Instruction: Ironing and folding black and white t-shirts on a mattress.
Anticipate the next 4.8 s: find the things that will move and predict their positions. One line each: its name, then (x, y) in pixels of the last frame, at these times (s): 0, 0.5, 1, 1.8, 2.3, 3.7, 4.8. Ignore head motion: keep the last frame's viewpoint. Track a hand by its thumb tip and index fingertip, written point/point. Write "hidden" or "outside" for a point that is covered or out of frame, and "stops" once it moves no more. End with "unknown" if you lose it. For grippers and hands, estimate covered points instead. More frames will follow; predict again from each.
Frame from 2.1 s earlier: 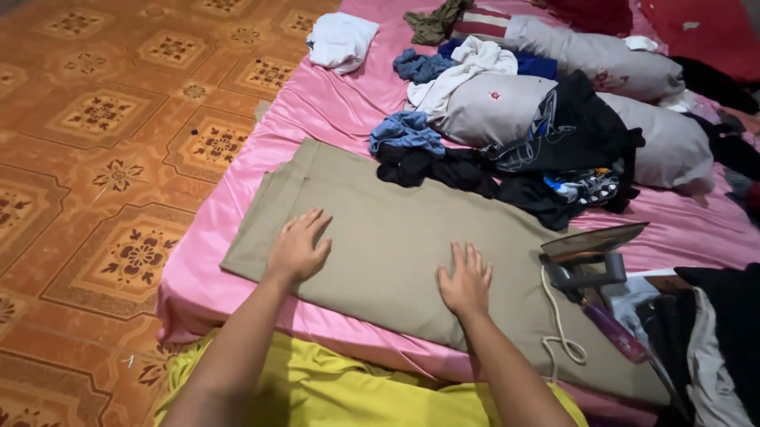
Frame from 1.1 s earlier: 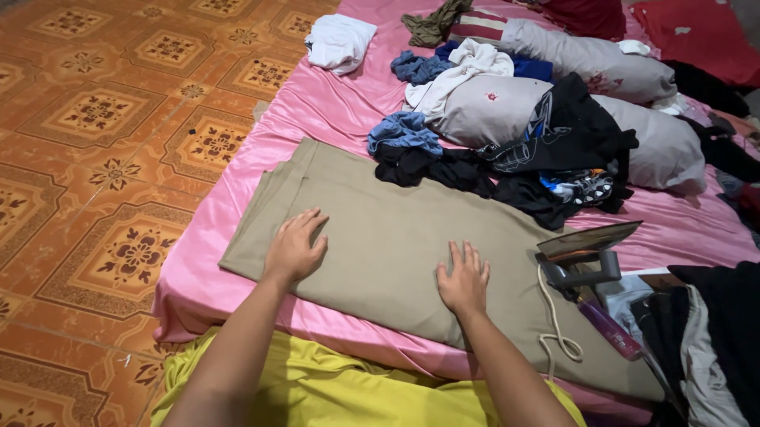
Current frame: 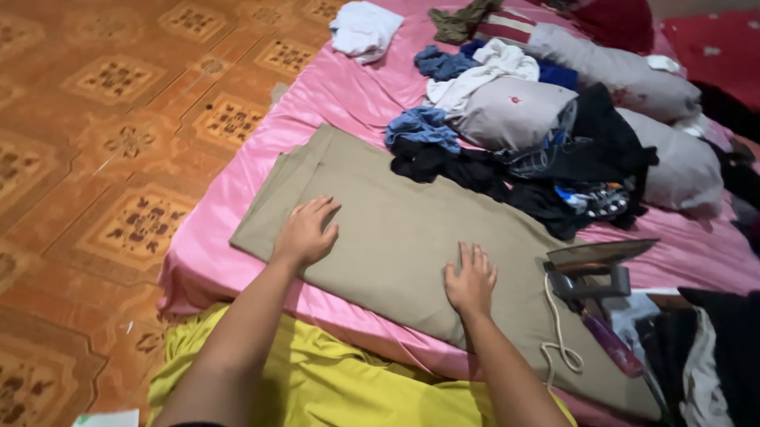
left hand: (336, 226)/(336, 204) (332, 227)/(337, 199) (330, 223)/(335, 201) (339, 224)/(342, 193) (345, 227)/(340, 201) (362, 212)/(350, 189) (384, 229)/(374, 212)
right hand: (449, 265)/(464, 243) (448, 266)/(457, 239) (445, 267)/(456, 241) (446, 268)/(462, 236) (447, 269)/(455, 238) (444, 258)/(451, 235) (390, 64)/(387, 43)

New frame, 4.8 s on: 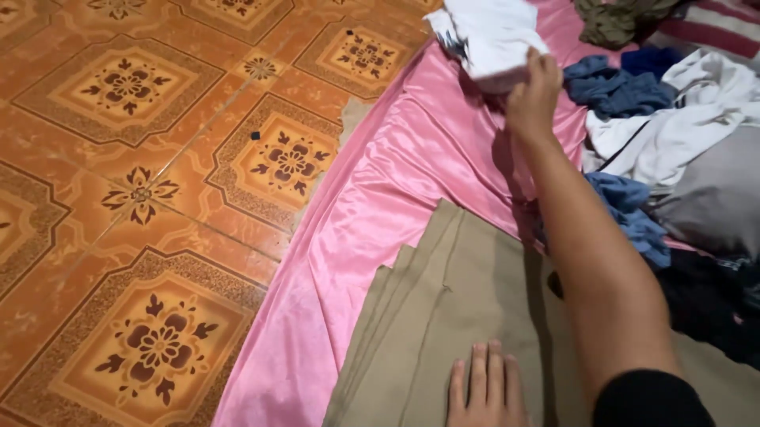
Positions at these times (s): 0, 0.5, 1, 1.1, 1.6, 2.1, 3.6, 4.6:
white printed long-sleeve t-shirt: (489, 39) outside outside outside outside outside outside hidden
left hand: (521, 396)/(503, 360) (543, 397)/(507, 338) outside/(566, 419) outside outside outside outside unknown
right hand: (525, 89)/(527, 54) outside outside outside outside outside outside unknown

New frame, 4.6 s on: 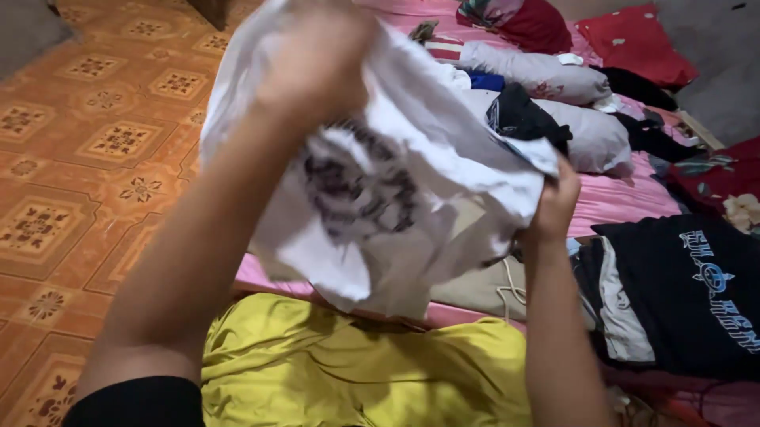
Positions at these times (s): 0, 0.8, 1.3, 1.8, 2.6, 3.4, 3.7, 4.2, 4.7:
white printed long-sleeve t-shirt: (374, 178) (407, 165) (370, 164) (370, 248) (391, 346) (386, 320) (368, 344) (360, 344) (380, 345)
purple spray bottle: (547, 292) (547, 292) (547, 292) (547, 292) (547, 292) (547, 292) (547, 292) (547, 292) (522, 275)
right hand: (530, 165)/(524, 148) (400, 287)/(424, 261) (549, 232)/(562, 217) (737, 220)/(730, 222) (374, 269)/(381, 229) (409, 268)/(418, 272) (399, 328)/(405, 333) (400, 248)/(420, 229) (521, 278)/(535, 269)

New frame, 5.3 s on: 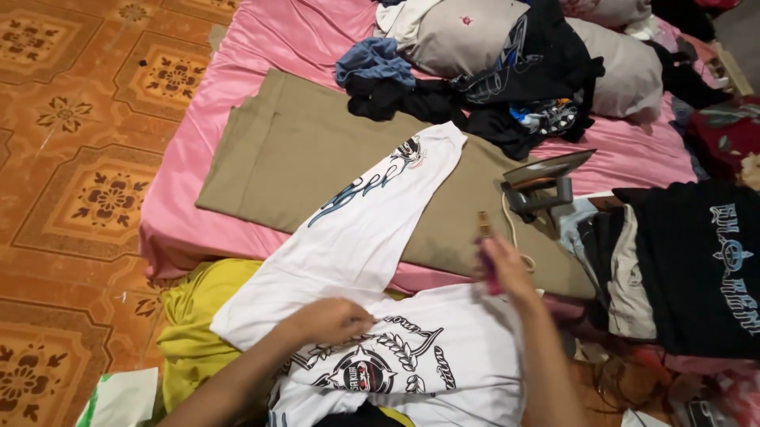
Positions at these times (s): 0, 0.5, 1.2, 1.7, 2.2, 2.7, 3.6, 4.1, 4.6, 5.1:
white printed long-sleeve t-shirt: (380, 326) (364, 324) (367, 327) (369, 319) stops
clothes iron: (543, 183) (543, 183) (543, 183) (543, 183) (543, 183) (543, 183) (543, 183) (543, 169) (364, 235) (366, 242)
purple spray bottle: (488, 259) (413, 288) hidden hidden hidden hidden hidden hidden (559, 252) (559, 252)
left hand: (366, 330)/(368, 324) (291, 280)/(269, 280) (281, 266)/(275, 282) (324, 214)/(321, 198) (328, 217)/(327, 196) (330, 216)/(327, 195) (327, 210)/(325, 194) (323, 220)/(321, 203) (323, 227)/(319, 223) (319, 223)/(316, 225)
right hand: (488, 242)/(478, 244) (417, 251)/(403, 278) (398, 246)/(410, 265) (401, 247)/(412, 262) (478, 202)/(483, 217) (483, 185)/(485, 204) (553, 223)/(581, 224) (556, 167)/(566, 171) (353, 242)/(364, 227) (355, 257)/(367, 243)

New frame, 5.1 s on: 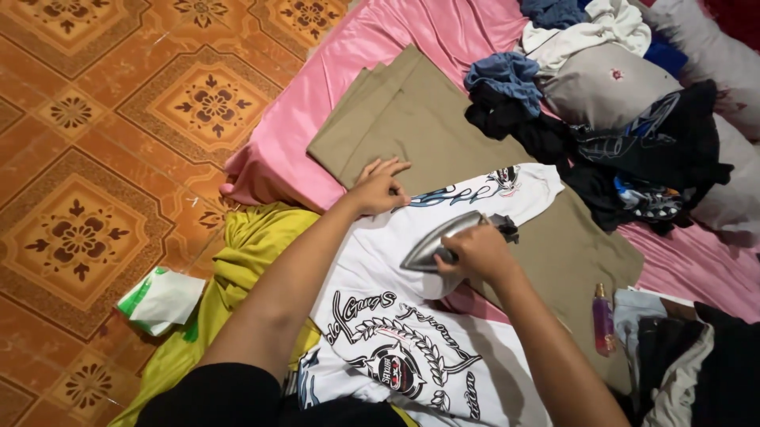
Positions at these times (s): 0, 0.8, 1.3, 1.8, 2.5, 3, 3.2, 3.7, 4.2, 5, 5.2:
clothes iron: (451, 243) (459, 248) (431, 258) (461, 262) (514, 257) (530, 247) (526, 247) (533, 248) (491, 241) (472, 275) (457, 264)
left hand: (406, 205)/(400, 205) (408, 201)/(400, 201) (408, 200)/(401, 200) (410, 200)/(402, 199) (412, 200)/(405, 201) (413, 201)/(406, 202) (427, 221)/(426, 201) (450, 301)/(447, 294) (418, 218)/(397, 196) (412, 214)/(395, 208) (412, 212)/(395, 212)
right hand: (437, 253)/(454, 245) (437, 247)/(461, 249) (410, 249)/(436, 250) (444, 248)/(467, 252) (513, 220)/(528, 232) (533, 212)/(545, 224) (534, 212)/(545, 224) (541, 212)/(552, 225) (484, 229)/(497, 226) (457, 292)/(474, 289) (437, 270)/(458, 270)

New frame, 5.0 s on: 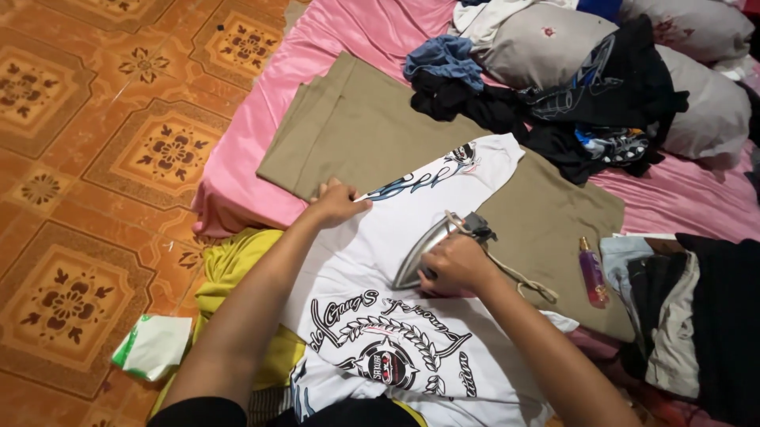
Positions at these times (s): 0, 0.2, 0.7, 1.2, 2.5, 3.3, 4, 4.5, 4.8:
white printed long-sleeve t-shirt: (386, 308) (385, 309) (383, 305) (388, 297) (399, 318) (390, 310) (382, 313) (379, 313) (375, 313)
clothes iron: (436, 251) (419, 244) (434, 257) (565, 254) (470, 223) (454, 218) (457, 212) (470, 214) (464, 200)
left hand: (371, 207)/(356, 205) (371, 205)/(357, 209) (372, 206)/(356, 209) (366, 200)/(360, 201) (411, 278)/(388, 274) (387, 200)/(371, 204) (391, 205)/(365, 214) stops
right hand: (422, 270)/(438, 263) (399, 254)/(419, 249) (416, 277)/(435, 272) (584, 226)/(598, 238) (461, 190)/(481, 195) (443, 185)/(466, 190) (446, 185)/(467, 188) (456, 185)/(474, 183) (454, 172)/(475, 175)

